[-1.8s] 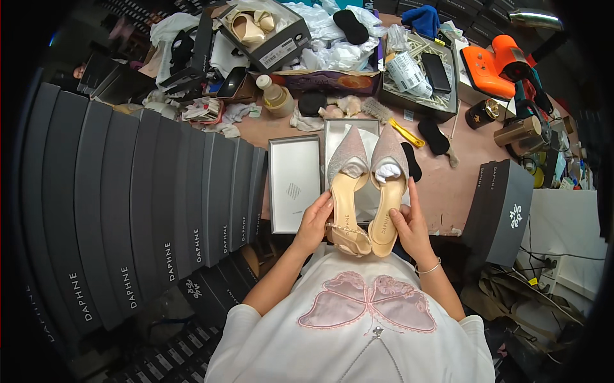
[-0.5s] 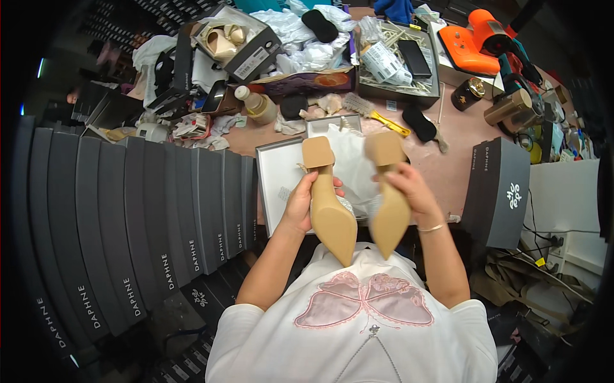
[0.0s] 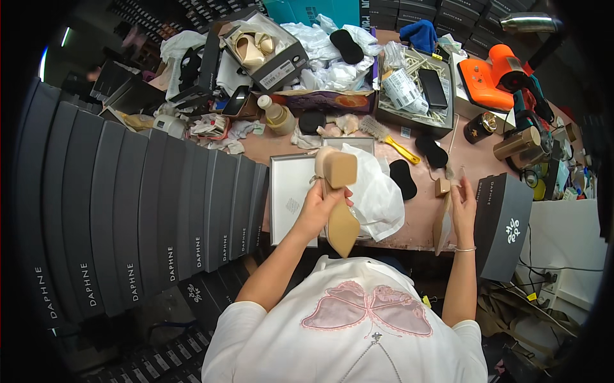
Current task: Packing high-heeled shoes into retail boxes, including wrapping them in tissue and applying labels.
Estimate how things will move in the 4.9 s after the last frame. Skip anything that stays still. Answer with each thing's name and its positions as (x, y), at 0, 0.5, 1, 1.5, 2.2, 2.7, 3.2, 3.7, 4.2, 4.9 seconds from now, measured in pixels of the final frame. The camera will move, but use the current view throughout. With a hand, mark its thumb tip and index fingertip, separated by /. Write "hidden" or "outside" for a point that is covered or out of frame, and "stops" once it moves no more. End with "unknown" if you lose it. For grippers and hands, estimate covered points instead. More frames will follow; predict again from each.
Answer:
glittery beige high-heeled shoe: (339, 199) (339, 199) (334, 202) (424, 214) (368, 219) (360, 208) (352, 206) (341, 204) hidden hidden
white tissue shoe bag: (375, 193) (375, 193) (375, 193) (367, 191) (344, 171) (349, 174) (349, 193) (339, 197) (321, 216) (444, 223)
left hand: (339, 190)/(343, 183) (314, 198)/(325, 187) (337, 211)/(345, 205) (361, 245)/(362, 227) (329, 192)/(338, 181) (337, 208)/(348, 196) (362, 240)/(380, 231) (308, 197)/(310, 185) (276, 207)/(312, 206) (372, 200)/(364, 157)
right hand: (453, 187)/(461, 176) (355, 229)/(365, 192) (338, 269)/(346, 249) (413, 241)/(423, 209) (370, 211)/(360, 188) (360, 187)/(352, 178) (358, 190)/(349, 171) (368, 226)/(361, 207) (346, 233)/(348, 225) (437, 231)/(431, 218)

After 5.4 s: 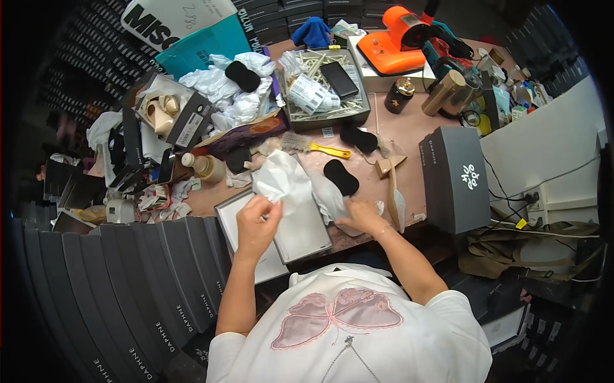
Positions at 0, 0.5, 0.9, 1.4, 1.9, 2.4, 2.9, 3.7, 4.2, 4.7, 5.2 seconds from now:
glittery beige high-heeled shoe: (393, 191) (393, 191) (395, 181) (339, 218) (312, 230) (300, 227) (302, 227) (305, 222) (301, 220) (292, 224) (375, 255)
white tissue shoe bag: (331, 203) (353, 206) stops
white tissue shoe bag: (282, 180) (295, 223) (306, 235) (290, 216) (290, 216) (290, 216) (290, 216) (290, 216) (296, 223) (303, 231) (311, 240)
left hand: (276, 203)/(272, 212) (281, 229)/(273, 214) (289, 225)/(293, 212) (320, 202)/(332, 192) (308, 247)/(300, 228) (321, 247)/(329, 254) (300, 251)/(300, 245) (300, 235)/(301, 226) (313, 223)/(295, 209) (315, 223)/(321, 221) (317, 245)/(307, 229)
right hand: (339, 222)/(348, 203) (316, 214)/(309, 209) (388, 201)/(400, 191) (351, 234)/(345, 217) (327, 225)/(313, 219) (334, 243)/(332, 253) (334, 245)/(334, 220) (347, 227)/(348, 232) (317, 250)/(318, 231) (326, 274)/(327, 226) (378, 275)/(373, 250)

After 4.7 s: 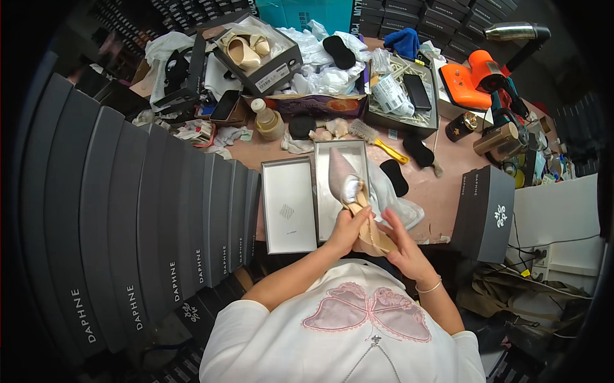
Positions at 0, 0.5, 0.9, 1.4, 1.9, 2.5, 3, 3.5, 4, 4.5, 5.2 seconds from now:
glittery beige high-heeled shoe: (356, 202) (415, 253) (392, 284) (384, 254) hidden hidden hidden hidden hidden hidden hidden
white tissue shoe bag: (354, 214) (362, 223) (360, 231) (367, 211) (387, 205) (447, 194) (448, 206) stops
white ribbed wrapping sheet: (328, 194) (328, 194) (328, 194) (328, 194) (328, 194) (334, 185) (339, 192) (357, 195) (293, 203) (295, 193) (295, 193)
left hand: (369, 210)/(372, 210) (362, 231)/(359, 213) (371, 211)/(373, 201) (341, 216)/(338, 199) (386, 261)/(401, 254) (345, 196)/(336, 182) (342, 191)/(332, 186) (338, 194)/(335, 185) (250, 217)/(246, 198) (345, 200)/(349, 181) (348, 187)/(348, 179)
right hand: (378, 257)/(386, 215) (411, 275)/(411, 251) (404, 294)/(385, 281) (396, 247)/(372, 240) (376, 223)/(373, 208) (428, 231)/(429, 227) (364, 222)/(360, 211) (393, 195)/(387, 190) (348, 210)/(354, 193) (339, 204)/(351, 190) (336, 212)/(346, 200)

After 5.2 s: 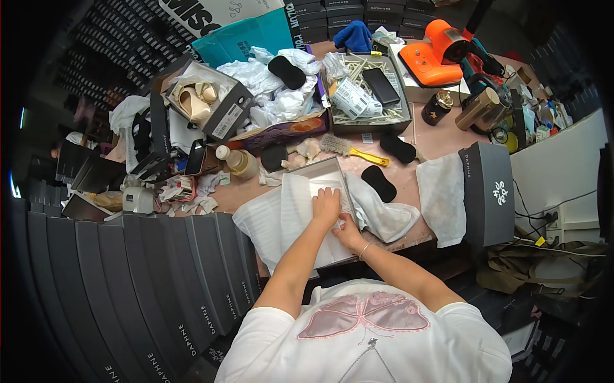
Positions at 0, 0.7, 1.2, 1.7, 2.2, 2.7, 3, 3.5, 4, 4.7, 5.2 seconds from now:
white tissue shoe bag: (385, 214) (399, 213) (408, 212) (379, 206) (337, 197) (320, 219) (329, 216) hidden hidden hidden hidden
white tissue shoe bag: (442, 198) (442, 198) (442, 198) (442, 198) (442, 198) (442, 198) (442, 198) (437, 194) (438, 208) (358, 202) (324, 220)
white ribbed wrapping sheet: (290, 220) (339, 203) (339, 208) (340, 210) (313, 224) (328, 217) (343, 206) (362, 206) (351, 214) stops
small white product tag: (319, 190) (328, 228) (315, 190) (315, 190) (315, 190) (315, 190) (315, 190) hidden hidden hidden hidden
small desiccant packet: (341, 223) (333, 211) (327, 202) (326, 204) (326, 204) (326, 204) (326, 204) hidden hidden hidden hidden
left hand: (337, 203)/(335, 195) (319, 212)/(316, 209) (339, 226)/(333, 209) (369, 225)/(359, 202) (363, 282)/(362, 270) (301, 258)/(296, 248) (310, 242)/(307, 232) (340, 219)/(334, 203) (411, 202)/(417, 211) (340, 229)/(342, 218) (304, 207)/(290, 184)
right hand: (332, 231)/(339, 215) (396, 200)/(397, 194) (387, 225)/(390, 209) (401, 214)/(402, 211) (349, 218)/(346, 216) (329, 237)/(334, 229) (363, 232)/(364, 209) (448, 226)/(453, 217) (448, 190)/(442, 179) (339, 272)/(324, 264) (342, 261)/(340, 221)

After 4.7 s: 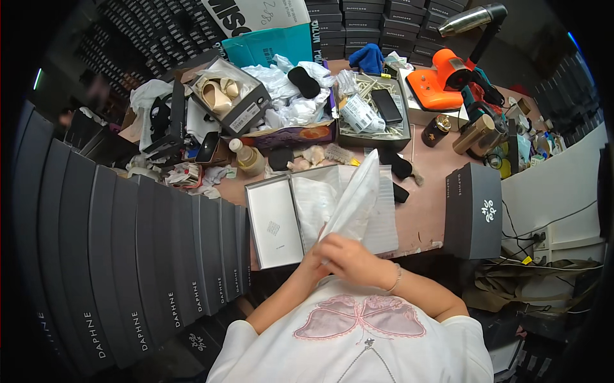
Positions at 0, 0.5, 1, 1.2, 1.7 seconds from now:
white tissue shoe bag: (353, 203) (320, 220) (324, 216) (324, 216) hidden
white ribbed wrapping sheet: (332, 206) (332, 206) (332, 206) (345, 203) (335, 219)
gray shoebox lid with white interior: (273, 223) (273, 223) (273, 223) (270, 224) (288, 212)
left hand: (334, 229)/(337, 221) (303, 206)/(291, 185) (301, 232)/(297, 225) (302, 241)/(296, 235) (276, 256)/(273, 236)
right hand: (330, 263)/(317, 252) (332, 259)/(334, 221) (376, 260)/(377, 261) (348, 229)/(354, 205) (336, 220)/(344, 194)

